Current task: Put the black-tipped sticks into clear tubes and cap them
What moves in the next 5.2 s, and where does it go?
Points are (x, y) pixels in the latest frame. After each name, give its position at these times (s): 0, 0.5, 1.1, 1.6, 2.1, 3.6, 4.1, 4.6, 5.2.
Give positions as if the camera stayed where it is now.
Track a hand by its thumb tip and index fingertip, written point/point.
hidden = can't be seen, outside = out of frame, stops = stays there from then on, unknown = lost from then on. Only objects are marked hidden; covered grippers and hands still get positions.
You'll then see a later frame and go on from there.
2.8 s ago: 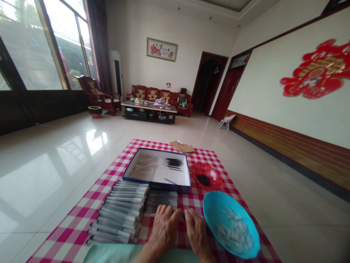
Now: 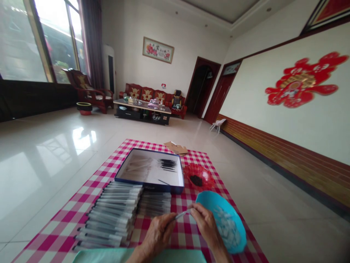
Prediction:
clear pen tube: (177, 216) (176, 217) (172, 214) (172, 216) (159, 209) hidden hidden hidden hidden
translucent pen cap: (190, 210) (184, 209) (179, 211) (181, 211) hidden hidden hidden hidden hidden
clear pen tube: hidden hidden hidden hidden hidden hidden (162, 179) (163, 195) (163, 194)
left hand: (175, 222)/(180, 219) (177, 218)/(176, 234) (168, 220)/(173, 221) (168, 221)/(172, 219) (156, 211)/(161, 208) (145, 166)/(143, 162) (161, 179)/(164, 179) (165, 197)/(168, 198) (164, 197)/(168, 198)
right hand: (191, 208)/(188, 210) (187, 207)/(181, 202) (183, 208)/(179, 205) (188, 209)/(185, 203) (181, 212)/(179, 206) unknown

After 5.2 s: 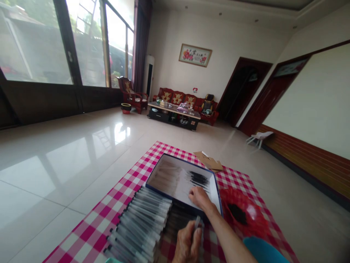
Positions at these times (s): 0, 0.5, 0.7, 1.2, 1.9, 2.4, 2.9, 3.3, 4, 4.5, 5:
clear pen tube: (197, 224) (199, 226) (199, 227) (203, 230) outside (193, 256) (193, 248) (189, 248) (187, 246) (189, 248) (192, 248)
black-tipped refill stick: (191, 195) (191, 194) (191, 191) (227, 213) (240, 262) (227, 257) (217, 252) hidden hidden hidden hidden
small black end plug: hidden hidden hidden hidden hidden hidden hidden hidden hidden (235, 216) (217, 244)
left hand: (199, 229)/(202, 230) (201, 235)/(203, 234) (202, 238)/(203, 236) (204, 236)/(205, 221) outside (208, 260)/(213, 252) (210, 252)/(214, 242) (208, 257)/(217, 249) (209, 256)/(217, 249) (210, 257)/(217, 249) (209, 254)/(215, 245)
right hand: (191, 194)/(189, 196) (189, 192)/(190, 191) (189, 187)/(190, 187) (229, 212)/(234, 201) outside/(262, 251) (229, 261)/(236, 254) (224, 262)/(218, 248) (248, 216)/(241, 210) (230, 207)/(230, 202) (239, 218)/(233, 211) (221, 248)/(218, 237)

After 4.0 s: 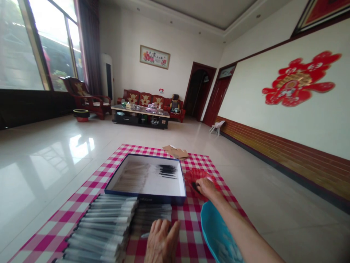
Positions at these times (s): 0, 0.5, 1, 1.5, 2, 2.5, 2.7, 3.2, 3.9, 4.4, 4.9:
small black end plug: hidden (192, 189) (180, 217) (177, 218) (176, 222) (175, 222) (175, 223) hidden hidden hidden hidden
left hand: (174, 232)/(181, 222) (173, 231)/(180, 222) (172, 229)/(178, 219) (171, 227)/(175, 217) (170, 229)/(175, 221) (169, 229)/(175, 221) (171, 229)/(175, 224) (171, 229)/(174, 226) (172, 230)/(175, 231) stops
right hand: (194, 185)/(194, 181) (195, 189)/(192, 185) (182, 219)/(181, 212) (179, 223)/(177, 216) (177, 225)/(175, 220) (177, 224)/(175, 224) (177, 222)/(176, 231) stops

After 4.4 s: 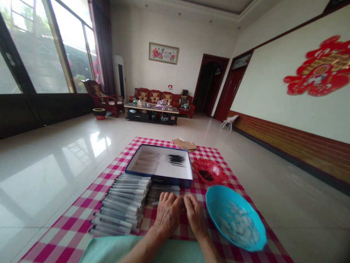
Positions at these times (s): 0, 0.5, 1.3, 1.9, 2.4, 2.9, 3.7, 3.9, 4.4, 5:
clear pen tube: (167, 203) (167, 203) (178, 190) (170, 188) (173, 189) (177, 191) (182, 196) (185, 197) (183, 199) (180, 202)
translucent pen cap: hidden hidden hidden hidden hidden hidden (210, 185) (195, 188) (190, 194) (187, 198)
left hand: (180, 203)/(183, 204) (180, 203)/(183, 205) (183, 205)/(188, 203) (174, 190)/(172, 181) (175, 194)/(176, 194) (175, 197)/(178, 190) (180, 202)/(185, 195) (181, 203)/(186, 194) (182, 203)/(187, 200) (181, 204)/(186, 198)
right hand: (185, 197)/(184, 204) (185, 196)/(184, 204) (194, 192)/(187, 201) (180, 200)/(176, 212) (191, 193)/(186, 195) (229, 190)/(225, 189) (210, 187)/(209, 184) (197, 187)/(197, 186) (191, 194)/(190, 191) (187, 196)/(185, 193)

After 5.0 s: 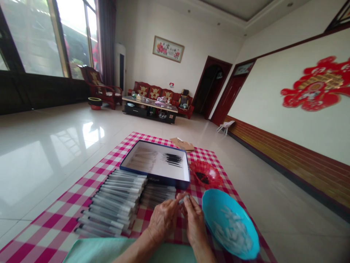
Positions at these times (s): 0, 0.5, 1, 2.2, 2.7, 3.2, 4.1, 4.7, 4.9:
clear pen tube: hidden hidden hidden hidden hidden (166, 153) (167, 182) stops
black-tipped refill stick: hidden hidden hidden hidden hidden hidden hidden (167, 156) (176, 151)
left hand: (177, 206)/(182, 200) (174, 209)/(180, 197) (173, 203)/(179, 197) (163, 164)/(162, 167) (149, 152)/(148, 149) (167, 154)/(167, 153) (169, 184)/(174, 184) (170, 186)/(171, 182) (170, 186)/(171, 177)
right hand: (185, 199)/(182, 195) (183, 199)/(182, 195) (197, 198)/(192, 194) (183, 199)/(180, 197) unknown

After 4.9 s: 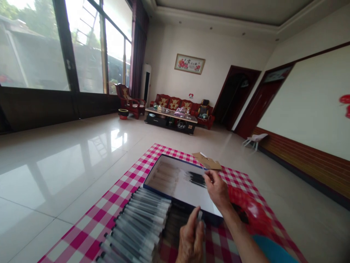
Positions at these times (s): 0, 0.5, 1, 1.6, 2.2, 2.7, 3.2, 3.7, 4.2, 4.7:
clear pen tube: (200, 217) (218, 241) (210, 232) (206, 230) (207, 230) (208, 229) (207, 228) (210, 233) (210, 238) (203, 239)
black-tipped refill stick: (205, 174) (242, 231) (225, 229) (214, 228) hidden hidden hidden hidden hidden hidden
small black end plug: hidden hidden hidden hidden hidden hidden hidden (223, 228) (218, 231) (216, 234)
left hand: (201, 224)/(200, 209) (215, 248)/(223, 236) (208, 240)/(215, 226) (203, 236)/(209, 222) (205, 236)/(209, 222) (204, 235)/(209, 221) (203, 235)/(209, 220) (206, 240)/(213, 225) (209, 243)/(216, 230) (208, 242)/(212, 236)
right hand: (205, 175)/(204, 174) (256, 228)/(264, 217) (232, 229)/(230, 218) (219, 233)/(211, 227) (227, 233)/(219, 223) (243, 201)/(242, 200) unknown

